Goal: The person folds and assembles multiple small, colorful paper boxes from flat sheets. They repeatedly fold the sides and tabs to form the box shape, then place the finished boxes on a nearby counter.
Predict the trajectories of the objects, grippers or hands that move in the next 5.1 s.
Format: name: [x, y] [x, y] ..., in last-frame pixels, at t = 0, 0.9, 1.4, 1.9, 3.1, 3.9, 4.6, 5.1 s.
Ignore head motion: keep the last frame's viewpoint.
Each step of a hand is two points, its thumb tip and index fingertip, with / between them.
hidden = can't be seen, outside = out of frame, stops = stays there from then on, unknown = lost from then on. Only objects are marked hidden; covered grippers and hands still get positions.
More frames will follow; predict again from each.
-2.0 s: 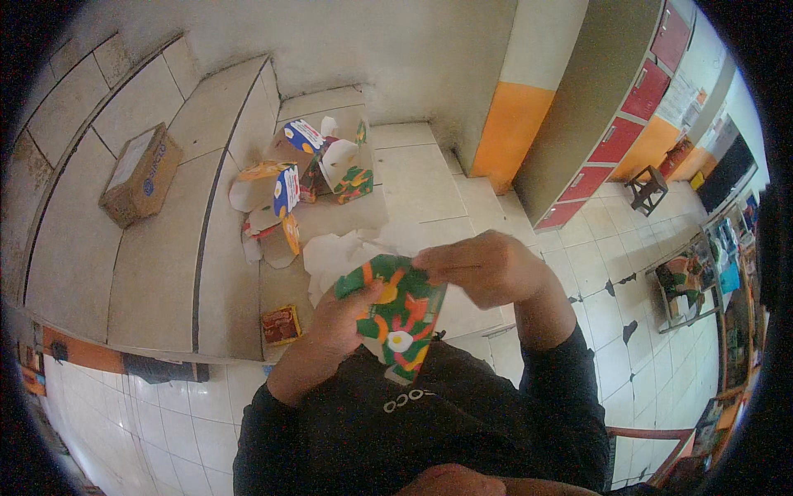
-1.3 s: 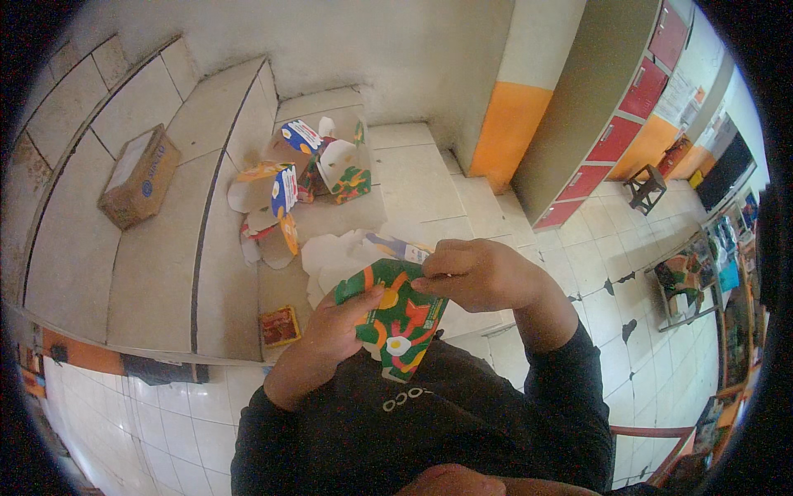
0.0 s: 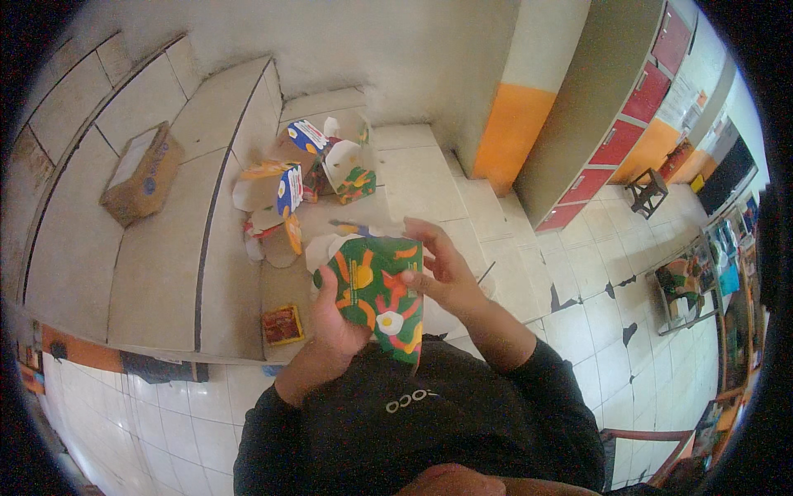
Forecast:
colorful folding paper box: [378, 291] [396, 281] [387, 308] [389, 299] [373, 291] [389, 310] [388, 327] [395, 330]
left hand: [333, 266]/[374, 250] [389, 315]/[388, 299] [350, 288]/[392, 287] [386, 336]/[385, 303] [376, 332]/[395, 302] [390, 332]/[390, 326] [373, 340]/[393, 324] [387, 330]/[396, 307]
right hand: [403, 279]/[412, 226] [410, 313]/[399, 296] [428, 330]/[424, 332] [426, 319]/[442, 319] [414, 326]/[410, 254] [400, 328]/[391, 272] [426, 357]/[415, 354] [432, 347]/[441, 342]

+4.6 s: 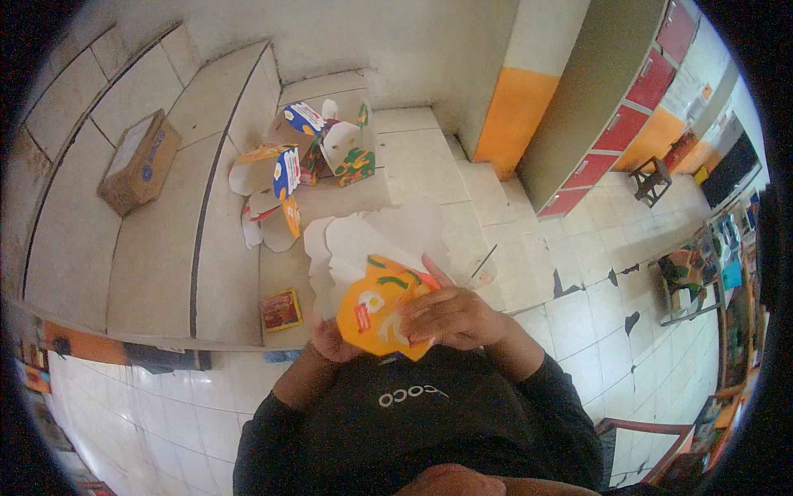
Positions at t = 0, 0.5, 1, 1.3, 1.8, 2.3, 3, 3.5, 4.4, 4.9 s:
colorful folding paper box: [387, 310] [394, 313] [392, 310] [390, 308] [386, 306] [398, 327] [405, 325] [403, 324] [340, 186] [322, 172]
left hand: [372, 323]/[392, 307] [386, 314]/[396, 289] [386, 314]/[392, 288] [382, 313]/[387, 286] [384, 321]/[395, 297] [394, 348]/[403, 335] [395, 340]/[402, 330] [398, 333]/[400, 324] [344, 225]/[346, 222] [362, 201]/[357, 184]
right hand: [426, 341]/[415, 338] [432, 331]/[442, 326] [430, 318]/[449, 317] [427, 321]/[441, 317] [417, 328]/[408, 258] [400, 326]/[384, 293] [432, 330]/[413, 321] [429, 341]/[397, 318] [478, 266]/[483, 239] [487, 271]/[491, 256]

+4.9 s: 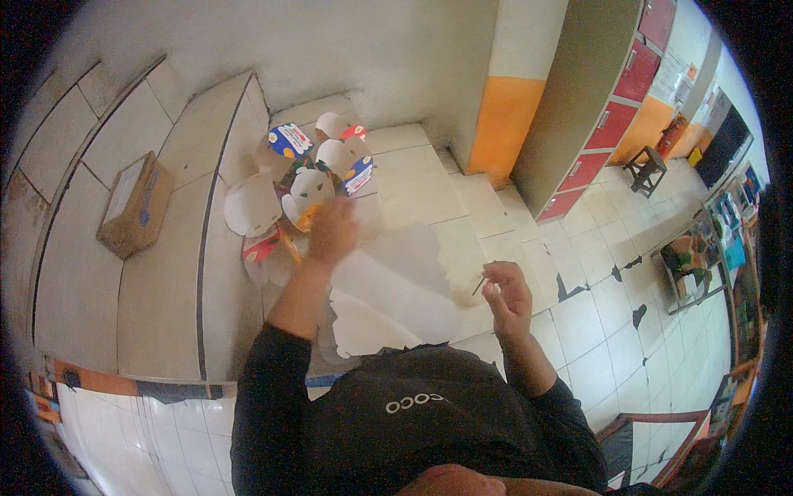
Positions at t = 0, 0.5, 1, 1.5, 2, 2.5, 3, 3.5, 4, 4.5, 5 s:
colorful folding paper box: [394, 291] [399, 299] [410, 299] [407, 297] [408, 302] [374, 234] [403, 309] [404, 319] [392, 268] [390, 279] [388, 315]
left hand: [355, 225]/[349, 208] [369, 259]/[365, 247] [373, 267]/[376, 248] [360, 267]/[361, 248] [359, 255]/[354, 255] [331, 263]/[351, 214] [375, 305]/[390, 284] [387, 286]/[391, 282] [296, 255]/[364, 246] [349, 288]/[371, 264] [382, 296]/[383, 273]
right hand: [485, 287]/[488, 271] [473, 285]/[477, 271] [429, 276]/[446, 248] [411, 286]/[422, 262] [427, 277]/[449, 235] [414, 292]/[398, 260] [401, 301]/[403, 233] [403, 295]/[387, 254] [422, 319]/[402, 321] [422, 322]/[409, 315] [421, 286]/[414, 273]

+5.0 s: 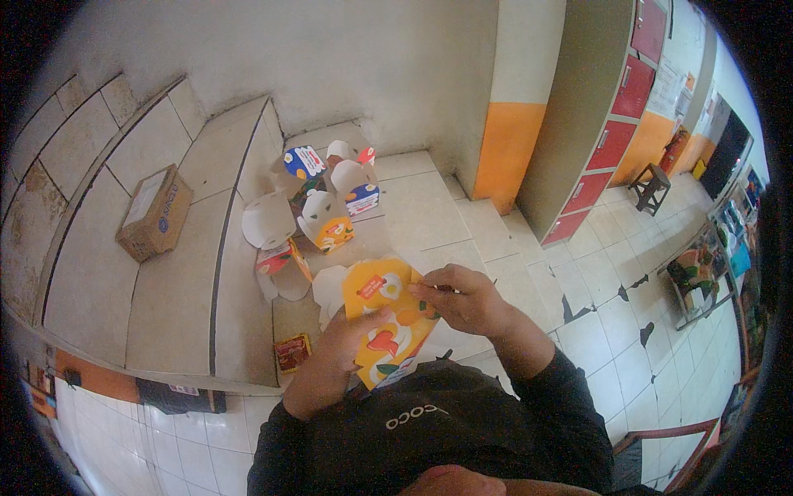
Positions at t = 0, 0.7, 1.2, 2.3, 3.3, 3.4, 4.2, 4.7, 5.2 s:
colorful folding paper box: [388, 319] [392, 323] [386, 326] [400, 279] [393, 308] [394, 305] [375, 300] [381, 298] [391, 327]
left hand: [386, 309]/[388, 289] [392, 317]/[392, 290] [385, 324]/[389, 293] [388, 317]/[385, 302] [381, 303]/[387, 293] [383, 304]/[387, 292] [376, 321]/[380, 288] [370, 313]/[376, 289] [398, 331]/[405, 334]
right hand: [422, 301]/[415, 288] [450, 321]/[439, 318] [423, 307]/[411, 278] [398, 321]/[389, 284] [423, 322]/[435, 326] [425, 315]/[437, 320] [412, 326]/[409, 266] [407, 334]/[403, 254] [407, 331]/[386, 298]

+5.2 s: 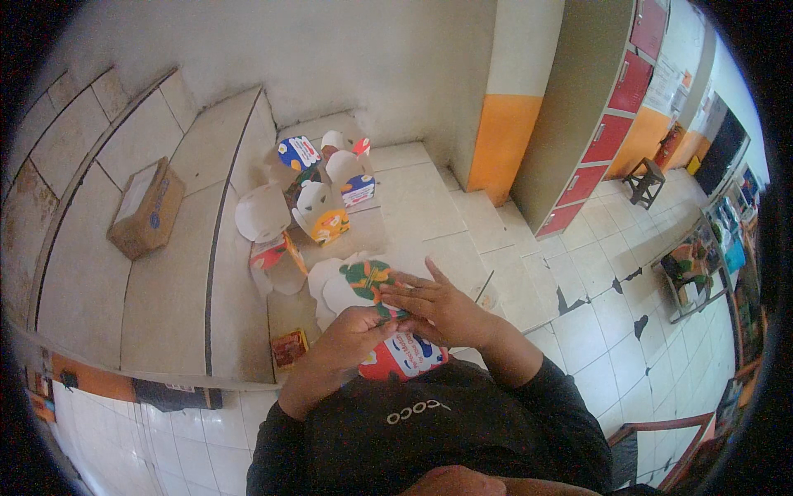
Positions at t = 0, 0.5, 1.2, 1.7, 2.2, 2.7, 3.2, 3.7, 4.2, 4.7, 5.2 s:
colorful folding paper box: [390, 322] [389, 291] [389, 307] [384, 308] [398, 360] [409, 358] stops
left hand: [398, 327]/[404, 329] [309, 288]/[330, 279] [382, 305]/[384, 299] [386, 323]/[391, 305] [398, 374]/[403, 361] [409, 376]/[409, 369] [411, 380]/[418, 369] [413, 374]/[419, 360] stops
right hand: [406, 326]/[385, 293] [430, 302]/[422, 301] [423, 322]/[437, 323] [413, 336]/[408, 266] [405, 354]/[383, 337] [448, 369]/[422, 365] [450, 373]/[427, 366] [443, 358]/[417, 344] [437, 366]/[414, 339] [445, 353]/[420, 343] [440, 365]/[414, 348]

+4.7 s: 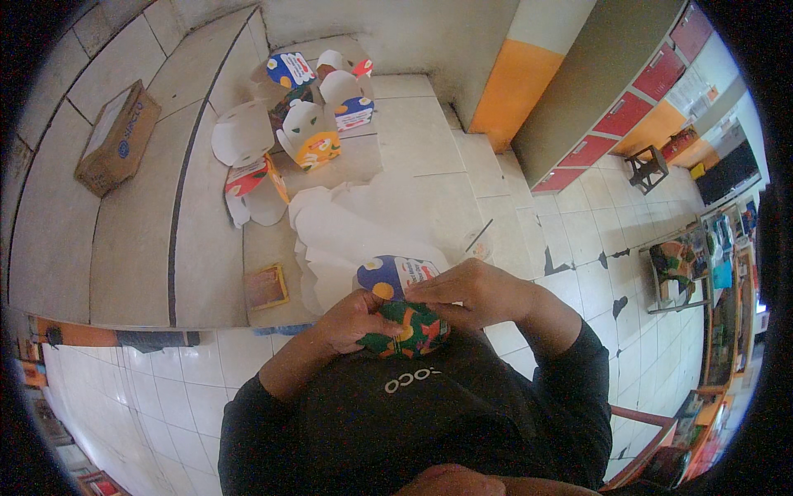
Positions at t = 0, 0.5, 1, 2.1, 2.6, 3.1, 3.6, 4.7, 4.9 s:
colorful folding paper box: [401, 310] [402, 308] [407, 310] [273, 91] [300, 102] stops
colorful die-cut paper box sheet: [364, 223] [364, 223] [364, 223] [364, 223] [375, 165] [417, 144] [422, 255] [342, 359] [304, 384]
left hand: [403, 331]/[413, 312] [403, 330]/[409, 309] [405, 339]/[412, 327] [290, 86]/[288, 79] [368, 143]/[347, 82] [378, 203]/[374, 193] [393, 225]/[394, 204] [356, 354]/[358, 320] [323, 375]/[327, 347]
right hand: [442, 309]/[415, 294] [434, 322]/[407, 300] [438, 315]/[424, 287] [465, 245]/[476, 214] [400, 179]/[403, 172] [412, 192]/[419, 148] [416, 223]/[404, 198] [408, 367]/[428, 367] [374, 397]/[387, 393]

